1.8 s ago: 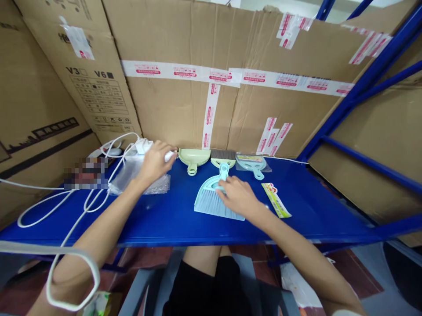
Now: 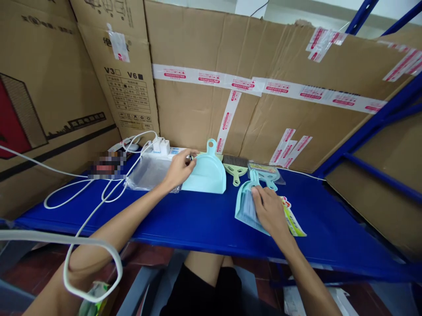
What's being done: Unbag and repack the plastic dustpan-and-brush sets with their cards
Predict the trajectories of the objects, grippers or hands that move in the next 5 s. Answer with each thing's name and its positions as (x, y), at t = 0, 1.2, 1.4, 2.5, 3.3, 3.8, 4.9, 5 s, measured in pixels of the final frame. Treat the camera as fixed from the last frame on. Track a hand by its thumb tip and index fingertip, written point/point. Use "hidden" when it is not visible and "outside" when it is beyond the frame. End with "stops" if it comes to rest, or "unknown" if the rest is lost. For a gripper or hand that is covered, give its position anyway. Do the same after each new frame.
light blue hand brush: (249, 202) (266, 164) (264, 164) (223, 181) (221, 203) (246, 155) (239, 165) (239, 164)
light blue dustpan: (206, 173) (219, 207) (216, 208) (215, 211) (215, 211) (215, 211) (213, 209) (210, 209)
light blue hand brush: (248, 211) (269, 165) (268, 169) (226, 185) (225, 205) (246, 160) (239, 169) (238, 168)
light blue dustpan: (250, 219) (250, 219) (250, 219) (250, 219) (250, 219) (250, 219) (225, 216) (222, 217)
left hand: (196, 160)/(201, 155) (214, 185)/(218, 185) (210, 186)/(217, 185) (219, 179)/(216, 170) (217, 196)/(222, 176) (202, 158)/(199, 147) (205, 192)/(212, 188) (202, 193)/(209, 189)
right hand: (250, 189)/(248, 192) (300, 144)/(266, 147) (293, 146)/(262, 150) (238, 164)/(230, 175) (250, 160)/(225, 179) (264, 156)/(249, 163) (229, 177)/(229, 172) (229, 178)/(228, 172)

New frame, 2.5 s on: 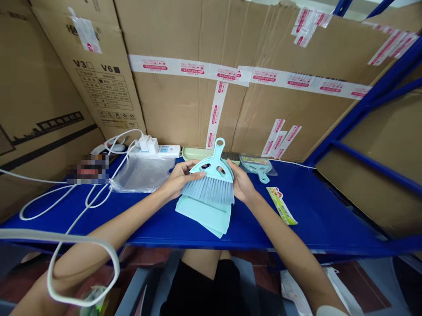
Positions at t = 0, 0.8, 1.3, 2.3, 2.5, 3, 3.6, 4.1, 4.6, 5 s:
light blue hand brush: (212, 177) (209, 200) (231, 149) (230, 160) (230, 159) (230, 158) (229, 159) (235, 158) stops
light blue dustpan: (205, 209) (205, 209) (205, 209) (204, 206) (200, 207) (199, 208) (199, 208) (200, 209) (196, 210) (205, 160)
light blue hand brush: (213, 182) (210, 203) (230, 154) (229, 164) (229, 163) (228, 161) (227, 162) (230, 162) (230, 162) hidden
light blue dustpan: (204, 218) (204, 218) (204, 218) (205, 216) (201, 216) (199, 216) (198, 217) (201, 214) (197, 213) (206, 173)
left hand: (207, 175)/(205, 167) (205, 193)/(211, 173) (189, 155)/(186, 144) (196, 190)/(203, 185) (192, 191)/(200, 186) (194, 191)/(201, 186) (197, 189)/(202, 186) (205, 186)/(206, 183) (204, 186)/(204, 184) (180, 145)/(182, 154)
right hand: (226, 159)/(220, 171) (237, 154)/(213, 176) (251, 149)/(236, 157) (220, 173)/(220, 167) (221, 173)/(219, 168) (223, 178)/(221, 168) (224, 177)/(221, 171) (222, 195)/(216, 185) (223, 194)/(220, 189) (235, 154)/(237, 150)

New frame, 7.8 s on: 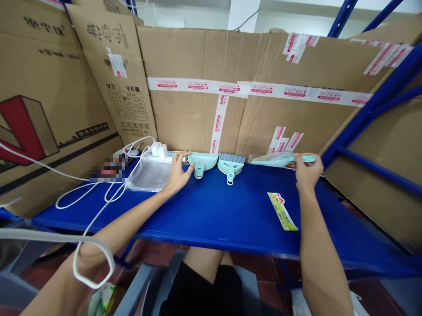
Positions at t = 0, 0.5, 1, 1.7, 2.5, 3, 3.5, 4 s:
light blue hand brush: (277, 158) (242, 179) (238, 177) (228, 181) (231, 191) (226, 200) stops
light blue dustpan: (276, 162) (241, 186) (236, 183) (224, 187) (225, 198) (221, 207) stops
clear plastic bag: (272, 160) (241, 184) (238, 181) (228, 185) (233, 198) (267, 181) (274, 171) (245, 180)
yellow-green label card: hidden (224, 186) (219, 179) (212, 177) (215, 184) (219, 194) (212, 200) (210, 198)
left hand: (194, 163)/(192, 154) (203, 178)/(211, 175) (208, 187)/(218, 182) (199, 180)/(209, 179) (202, 188)/(211, 187) (210, 197)/(212, 201) (207, 204)/(211, 203) (204, 176)/(212, 168)
right hand: (303, 153)/(303, 154) (261, 158)/(257, 162) (256, 161)/(252, 165) (243, 164)/(237, 169) (241, 175)/(242, 181) (294, 154)/(292, 159) (284, 161)/(289, 157) (261, 159)/(256, 163)

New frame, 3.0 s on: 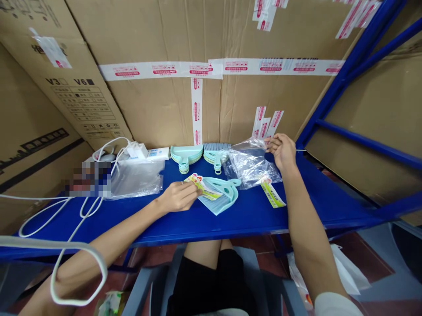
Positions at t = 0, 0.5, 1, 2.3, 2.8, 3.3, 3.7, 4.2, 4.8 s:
clear plastic bag: (252, 164) (258, 154) (229, 168) (146, 174) (143, 181) (144, 177) (138, 177) stops
yellow-green label card: (204, 187) (200, 194) (197, 192) (197, 192) (197, 192) (197, 192) (199, 191) (235, 172) (268, 190)
left hand: (197, 192)/(199, 195) (196, 198)/(201, 196) (187, 171)/(195, 160) (135, 162)/(120, 163) (143, 167)/(128, 163) (132, 171)/(129, 166) (154, 195)/(165, 162) (159, 195)/(169, 179) (157, 192)/(170, 177)
right hand: (275, 132)/(274, 138) (267, 141)/(271, 137) (243, 143)/(239, 148) (198, 173)/(195, 176) (140, 193)/(137, 182) (162, 174)/(156, 173) (199, 192)/(196, 171) (231, 166)/(225, 141) (262, 178)/(261, 172)

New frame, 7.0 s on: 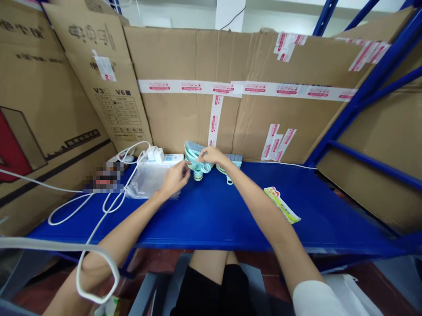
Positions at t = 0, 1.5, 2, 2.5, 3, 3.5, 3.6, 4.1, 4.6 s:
light blue hand brush: (196, 154) (228, 161) stops
left hand: (189, 171)/(192, 166) (197, 175)/(198, 170) (198, 175)/(198, 170) (198, 175)/(198, 170) (197, 174)/(197, 169) (197, 174)/(197, 168) (197, 174)/(197, 168) (198, 177)/(198, 167) (195, 179)/(206, 167)
right hand: (195, 163)/(200, 161) (226, 180)/(222, 169) (225, 185)/(223, 171) (228, 173)/(224, 170) (227, 185)/(224, 164) stops

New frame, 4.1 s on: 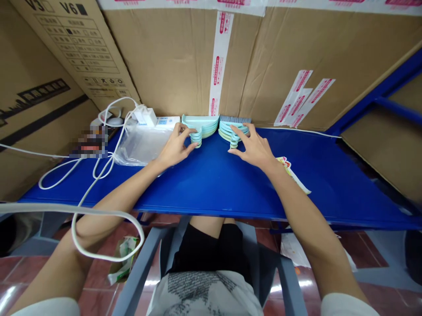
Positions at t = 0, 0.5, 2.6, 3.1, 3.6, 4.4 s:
clear plastic bag: (140, 147) (140, 147) (150, 150) (154, 148) (151, 151) (154, 149)
left hand: (197, 144)/(197, 132) (194, 146)/(207, 132) (155, 140)/(133, 133) (160, 127)/(141, 124) (159, 160)/(158, 139) (151, 154)/(156, 141)
right hand: (230, 150)/(231, 125) (230, 150)/(228, 127) (293, 131)/(285, 131) (287, 134)/(279, 135) (284, 137)/(276, 138) (147, 149)/(150, 141)

